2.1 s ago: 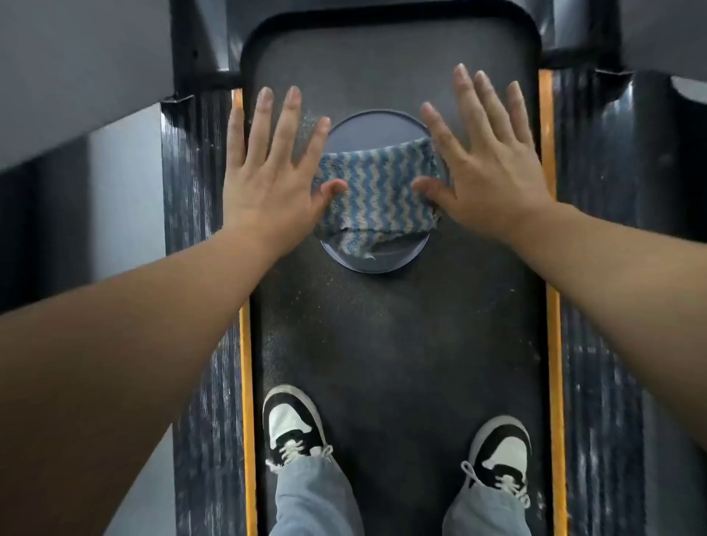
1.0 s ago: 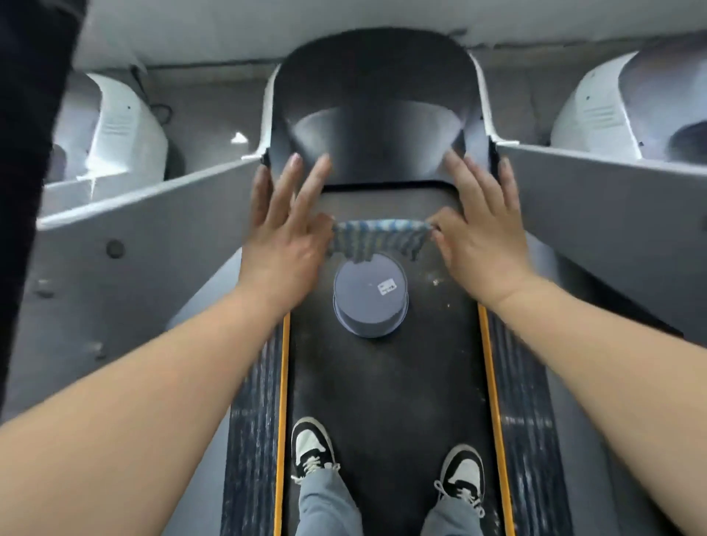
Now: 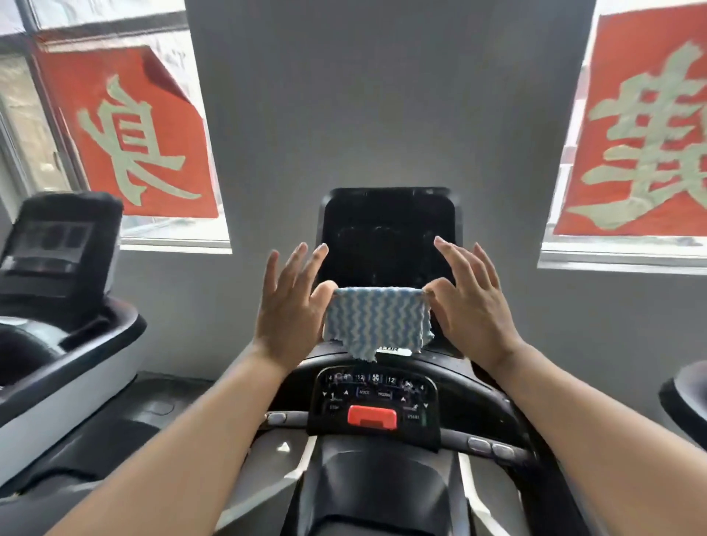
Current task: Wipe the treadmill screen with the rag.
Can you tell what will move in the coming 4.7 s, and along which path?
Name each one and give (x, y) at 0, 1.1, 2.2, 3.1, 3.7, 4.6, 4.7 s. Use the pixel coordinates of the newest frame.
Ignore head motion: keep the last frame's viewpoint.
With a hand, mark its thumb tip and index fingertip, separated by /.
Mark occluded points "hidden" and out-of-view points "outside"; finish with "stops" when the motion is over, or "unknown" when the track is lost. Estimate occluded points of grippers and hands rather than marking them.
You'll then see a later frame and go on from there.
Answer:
blue and white zigzag rag: (378, 319) (369, 277) (437, 230) (433, 251) (434, 247) (433, 259) (434, 285)
left hand: (321, 289)/(325, 294) (347, 268)/(346, 266) (413, 225)/(409, 227) (407, 241)/(401, 219) stops
right hand: (428, 293)/(438, 298) (409, 276)/(409, 274) (458, 226)/(463, 220) (419, 262)/(431, 250) (416, 259)/(432, 247) (413, 273)/(430, 258) (412, 299)/(430, 285)

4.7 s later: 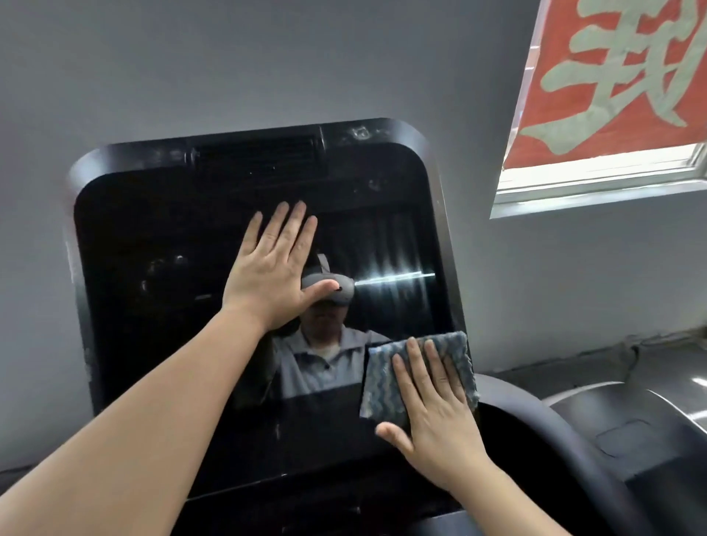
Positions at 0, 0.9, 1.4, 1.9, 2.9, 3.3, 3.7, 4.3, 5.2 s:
blue and white zigzag rag: (419, 378) (410, 373) (364, 278) (368, 372) (349, 354) (320, 260) (332, 340) (329, 418) (264, 295)
left hand: (335, 280)/(307, 215) (332, 272)/(304, 214) (275, 251)/(253, 206) (270, 252)/(250, 204) (269, 252)/(250, 205) (269, 252)/(246, 203) (270, 254)/(248, 203) (268, 254)/(243, 202) (155, 297)/(99, 251)
right hand: (375, 420)/(400, 358) (361, 422)/(390, 358) (312, 310)/(343, 257) (313, 417)/(349, 352) (293, 387)/(323, 327) (264, 292)/(300, 238) (277, 376)/(309, 320) (300, 416)/(306, 374) (206, 331)/(248, 272)

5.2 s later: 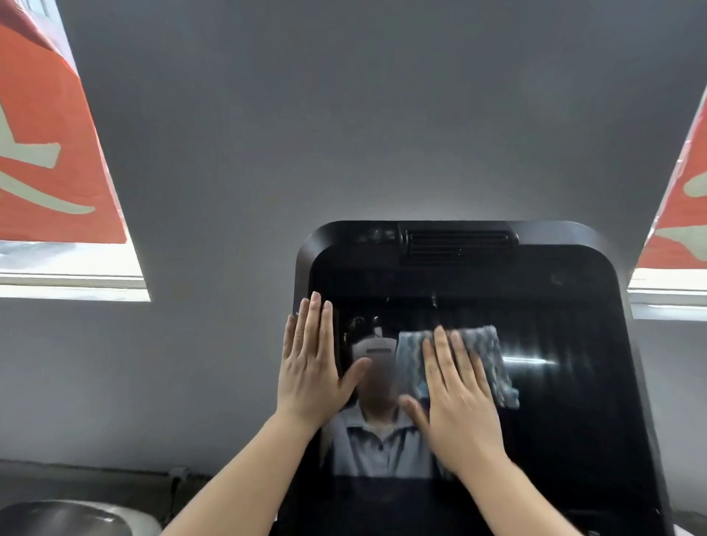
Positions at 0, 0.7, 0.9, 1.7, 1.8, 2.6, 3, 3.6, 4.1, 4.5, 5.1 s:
blue and white zigzag rag: (453, 369) (441, 422) (441, 371) (433, 493) (424, 441) (383, 318) (378, 322) (353, 326) (366, 471) (365, 478) (377, 461)
left hand: (366, 352)/(324, 304) (368, 360)/(329, 309) (369, 361)/(328, 311) (366, 358)/(326, 308) (361, 353)/(324, 307) (372, 366)/(324, 311) (365, 394)/(311, 335) (338, 446)/(291, 395) (340, 291)/(308, 250) (356, 289)/(321, 247) (357, 290)/(320, 247)
right hand: (400, 392)/(432, 343) (388, 453)/(421, 400) (393, 386)/(427, 341) (374, 525)/(410, 462) (368, 466)/(398, 411) (354, 334)/(362, 298) (341, 352)/(350, 304) (305, 350)/(324, 297) outside/(335, 466) outside/(336, 463) (317, 523)/(347, 442)

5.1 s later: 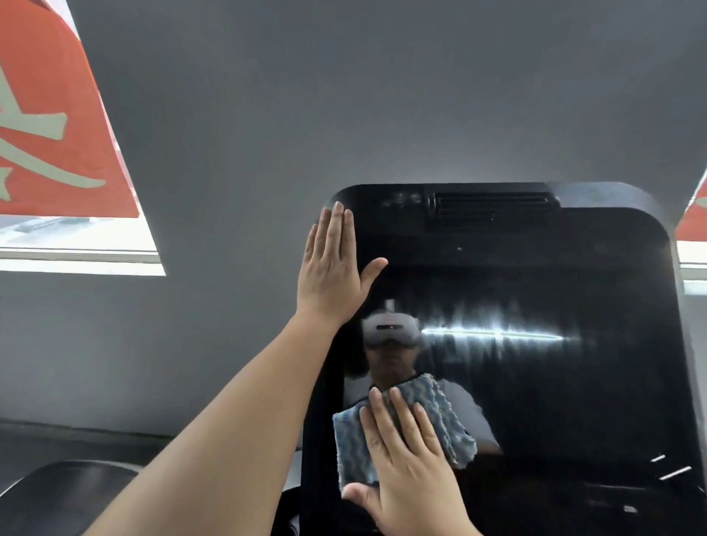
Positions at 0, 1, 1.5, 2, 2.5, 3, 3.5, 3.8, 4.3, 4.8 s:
blue and white zigzag rag: (401, 432) (400, 477) (387, 510) (417, 500) (491, 511) (667, 520) outside (678, 500) (689, 521) (686, 401)
left hand: (380, 258)/(340, 213) (396, 340)/(370, 285) outside/(341, 445) outside/(344, 438) (373, 529)/(342, 436) (380, 522)/(340, 435) (396, 522)/(356, 433) (395, 512)/(362, 430) (637, 443)/(610, 366) (618, 434)/(595, 365)
right hand: (341, 491)/(370, 413) outside/(370, 455) outside/(344, 501) outside/(379, 480) outside/(448, 489) outside/(622, 493) outside/(657, 506) (628, 534)/(654, 459) outside/(669, 484) (648, 419)/(674, 368)

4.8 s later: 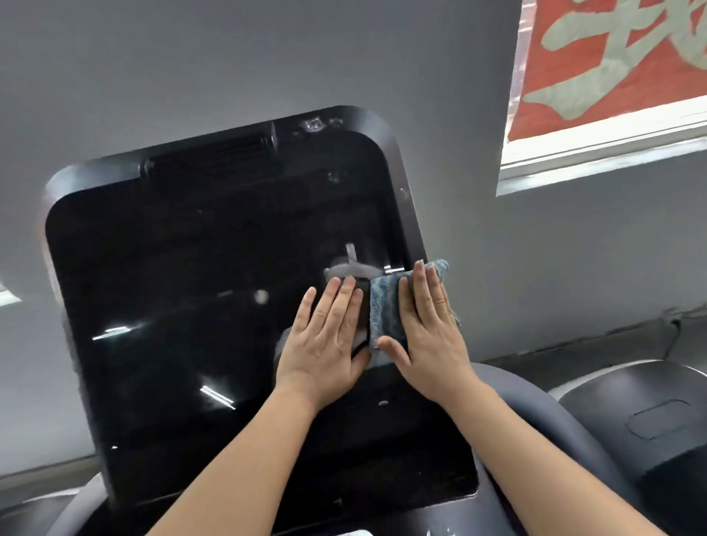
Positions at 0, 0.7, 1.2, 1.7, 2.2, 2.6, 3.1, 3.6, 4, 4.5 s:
blue and white zigzag rag: (412, 304) (402, 271) (386, 230) (377, 189) (366, 152) (311, 134) (314, 136) (313, 136) (331, 165) (339, 183)
left hand: (371, 346)/(350, 291) (369, 343)/(348, 290) (328, 226)/(295, 178) (341, 228)/(308, 177) (339, 232)/(308, 185) (338, 231)/(309, 190) (298, 230)/(254, 189) (273, 206)/(211, 144) (270, 206)/(212, 144) (151, 271)/(100, 226)
right hand: (378, 329)/(410, 276) (371, 294)/(401, 243) (364, 241)/(392, 197) (354, 205)/(384, 158) (343, 152)/(364, 113) (243, 128)/(273, 85) (252, 143)/(277, 98) (249, 140)/(276, 95) (283, 198)/(310, 142) (287, 210)/(333, 161)

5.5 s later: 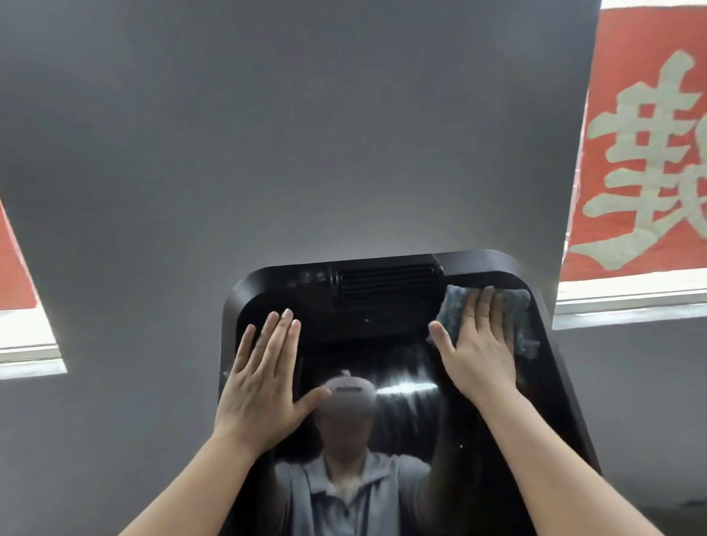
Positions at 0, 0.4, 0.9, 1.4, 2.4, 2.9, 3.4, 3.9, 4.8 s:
blue and white zigzag rag: (486, 322) (335, 337) (327, 331) (284, 340) (292, 296) (292, 299) (296, 298) (324, 297) (389, 282)
left hand: (328, 385)/(289, 322) (311, 369)/(270, 314) (308, 391)/(266, 321) (273, 411)/(221, 350) (274, 404)/(237, 335) (273, 397)/(237, 335) (266, 352)/(232, 309) (286, 295)/(283, 283) (413, 295)/(390, 257)
right hand: (437, 321)/(478, 288) (293, 336)/(329, 308) (285, 360)/(305, 316) (255, 371)/(261, 321) (246, 310)/(285, 260) (242, 311)/(280, 264) (258, 291)/(276, 253) (350, 294)/(355, 257) (416, 258)/(426, 246)

